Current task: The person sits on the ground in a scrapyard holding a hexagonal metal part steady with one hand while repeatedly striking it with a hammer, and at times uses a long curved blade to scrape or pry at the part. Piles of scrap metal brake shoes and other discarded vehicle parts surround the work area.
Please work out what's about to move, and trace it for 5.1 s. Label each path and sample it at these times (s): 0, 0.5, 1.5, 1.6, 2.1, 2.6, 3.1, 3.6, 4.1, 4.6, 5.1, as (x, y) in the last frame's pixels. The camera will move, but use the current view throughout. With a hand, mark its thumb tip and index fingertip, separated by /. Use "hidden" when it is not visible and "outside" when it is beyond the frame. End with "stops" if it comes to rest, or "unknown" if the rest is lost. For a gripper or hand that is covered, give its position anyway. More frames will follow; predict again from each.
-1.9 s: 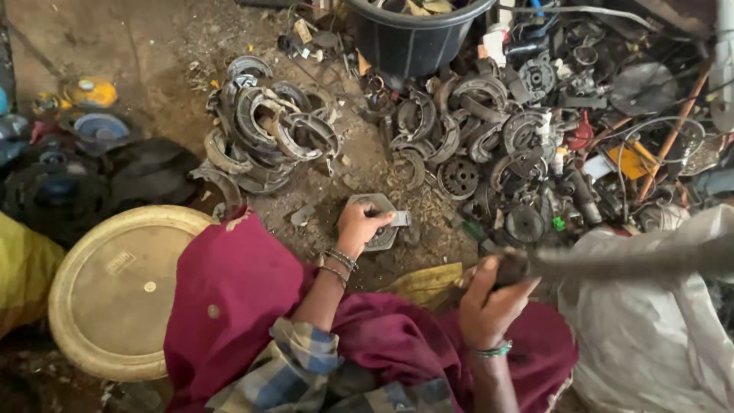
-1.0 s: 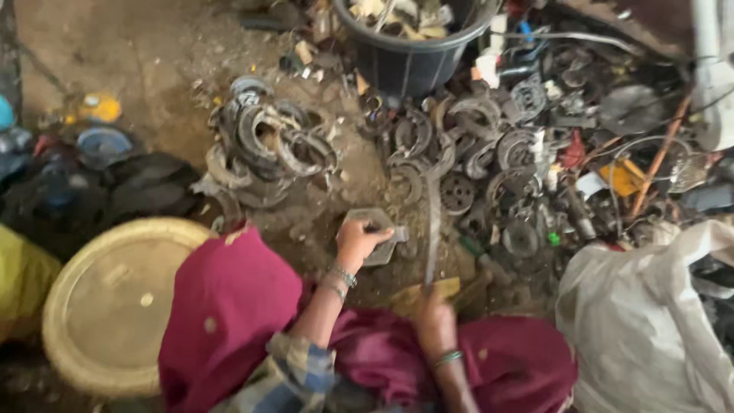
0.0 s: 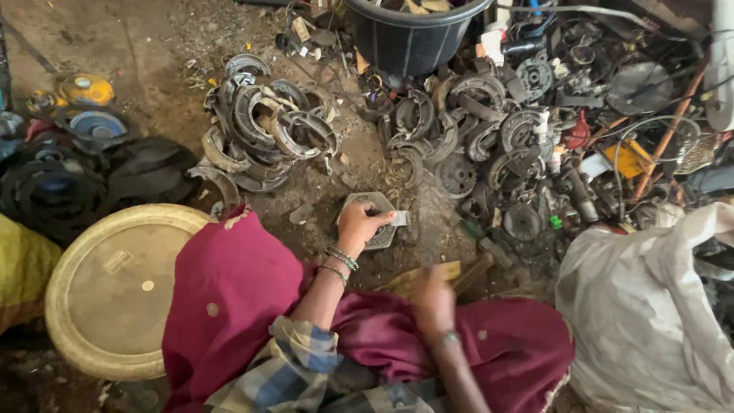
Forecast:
long curved machete blade: (431, 220) (561, 269) (540, 202) (617, 276) (557, 210) (470, 199) (423, 217) (408, 223) (504, 212) (597, 301) (599, 256)
right hand: (416, 276)/(432, 265) (463, 269)/(463, 275) (462, 269)/(478, 262) (476, 272)/(488, 266) (470, 272)/(480, 266) (440, 272)/(451, 264) (407, 280)/(410, 274) (405, 280)/(413, 274) (431, 278)/(434, 274) (454, 273)/(466, 267) (483, 277)/(486, 273)

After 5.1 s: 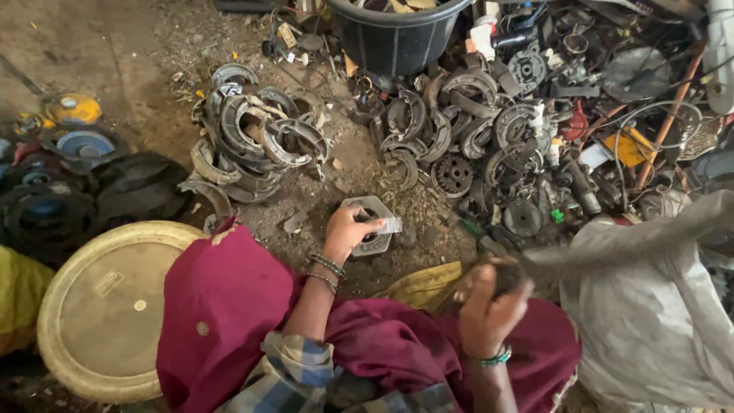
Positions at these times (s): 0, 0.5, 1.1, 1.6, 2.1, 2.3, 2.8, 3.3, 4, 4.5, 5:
long curved machete blade: (602, 252) (511, 190) (531, 206) (452, 188) (427, 210) (574, 235) (481, 187) (426, 204) (527, 206) (439, 196) (409, 227)
left hand: (383, 223)/(369, 224) (383, 224)/(366, 223) (382, 222)/(363, 218) (383, 221)/(366, 223) (382, 220)/(368, 218) (381, 219)/(371, 215) (382, 221)/(364, 222) (383, 217)/(371, 211) (381, 222)/(367, 226) (379, 219)/(363, 219) (377, 218)/(358, 214)
right hand: (484, 279)/(487, 274) (451, 271)/(460, 268) (453, 267)/(470, 259) (427, 268)/(441, 261) (409, 276)/(410, 267) (472, 270)/(482, 265) (438, 265)/(455, 261) (413, 273)/(428, 265) (456, 263)/(476, 254) (413, 271)/(421, 261) (385, 298)/(393, 288)

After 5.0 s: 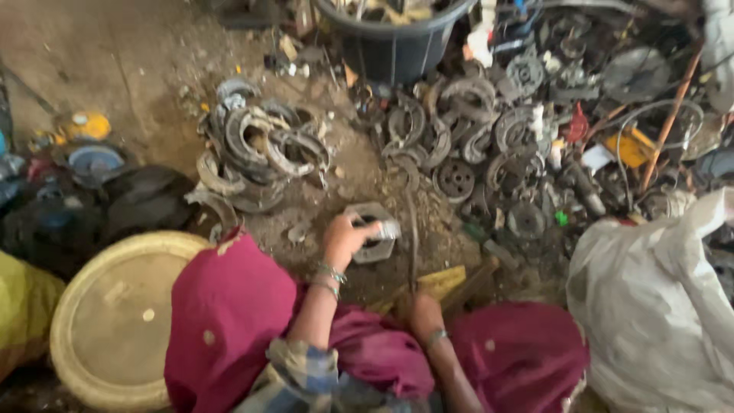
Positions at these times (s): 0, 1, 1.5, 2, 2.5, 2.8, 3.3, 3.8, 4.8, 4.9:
long curved machete blade: (413, 235) (408, 233) (440, 213) (439, 219) (411, 212) (449, 210) (424, 211) (408, 217) (471, 214) (398, 214)
curved metal brake shoe: (387, 229) (387, 229) (385, 227) (386, 228) (386, 228) (385, 228) (385, 228) (371, 229) (379, 220) (377, 222)
left hand: (381, 227)/(362, 223) (366, 242)/(368, 238) (373, 242)/(373, 247) (376, 244)/(376, 249) (376, 242)/(376, 247) (376, 242)/(376, 248) (377, 244)/(376, 249) (356, 235)/(361, 227) (365, 223)/(365, 224) (366, 219)/(366, 224)
right hand: (391, 307)/(399, 297) (394, 278)/(403, 275) (408, 273)/(420, 264) (408, 270)/(422, 265) (402, 268)/(415, 263) (413, 258)/(427, 255) (406, 261)/(421, 262) (397, 264)/(408, 260) (420, 268)/(433, 258) (401, 277)/(412, 264)

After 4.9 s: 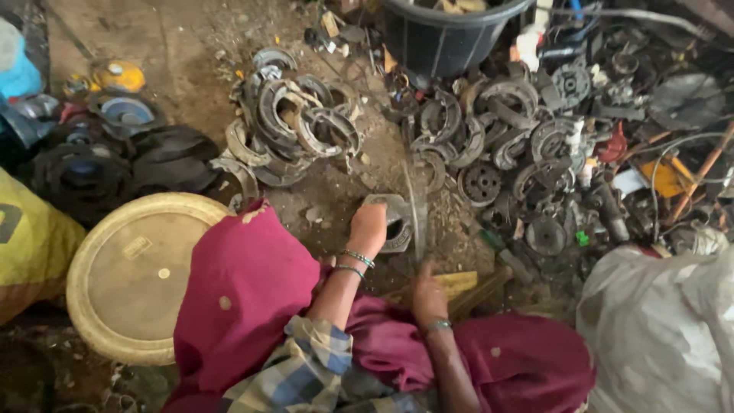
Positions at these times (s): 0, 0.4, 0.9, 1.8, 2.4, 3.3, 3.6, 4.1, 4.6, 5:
long curved machete blade: (417, 209) (612, 306) (606, 207) (419, 220) (418, 216) (551, 183) (417, 216) (532, 229) (618, 251) (459, 202)
right hand: (411, 272)/(424, 260) (475, 261)/(494, 256) (488, 252)/(506, 249) (417, 279)/(430, 258) (420, 266)/(431, 260) (467, 246)/(486, 242) (425, 272)/(435, 248) (445, 256)/(459, 254) (493, 262)/(502, 257) (434, 253)/(445, 243)

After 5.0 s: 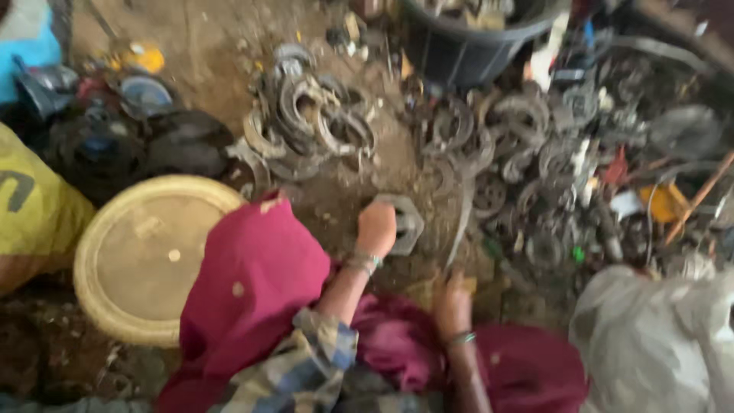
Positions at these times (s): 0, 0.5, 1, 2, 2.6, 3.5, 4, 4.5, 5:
long curved machete blade: (464, 212) (444, 235) (446, 223) (568, 217) (598, 241) (420, 230) (414, 230) (425, 223) (419, 242)
left hand: (392, 214)/(390, 216) (391, 216)/(389, 218) (389, 219)/(389, 222) (394, 221)/(392, 224) (390, 224)/(388, 227) (383, 239)/(382, 218) (394, 199)/(382, 223) (397, 205)/(380, 222) (397, 213)/(380, 227)
right hand: (437, 261)/(448, 252) (424, 276)/(435, 272) (427, 280)/(434, 275) (480, 268)/(493, 272) (485, 271)/(499, 267) (403, 271)/(418, 267) (395, 276)/(406, 274) (401, 275)/(412, 273) (403, 283)/(415, 278)

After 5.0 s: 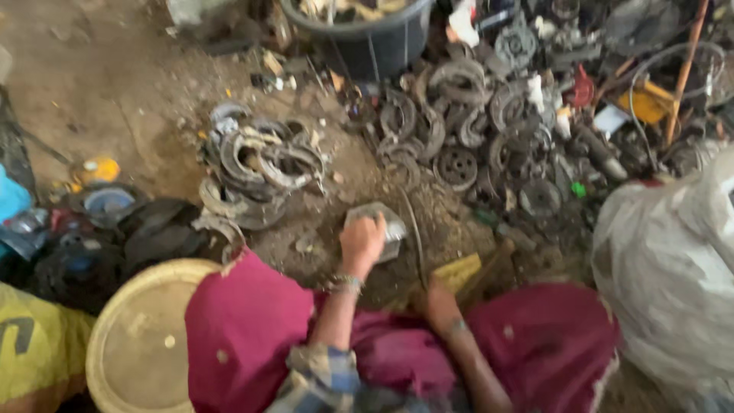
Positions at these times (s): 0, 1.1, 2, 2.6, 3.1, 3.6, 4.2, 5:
long curved machete blade: (415, 233) (421, 232) (471, 213) (408, 204) (486, 197) (558, 213) (469, 192) (433, 206)
right hand: (413, 278)/(425, 269) (425, 293)/(436, 279) (435, 288)/(450, 280) (418, 270)/(432, 265) (439, 274)/(450, 262) (448, 267)/(459, 259) (428, 263)/(440, 260) (426, 275)/(436, 270)

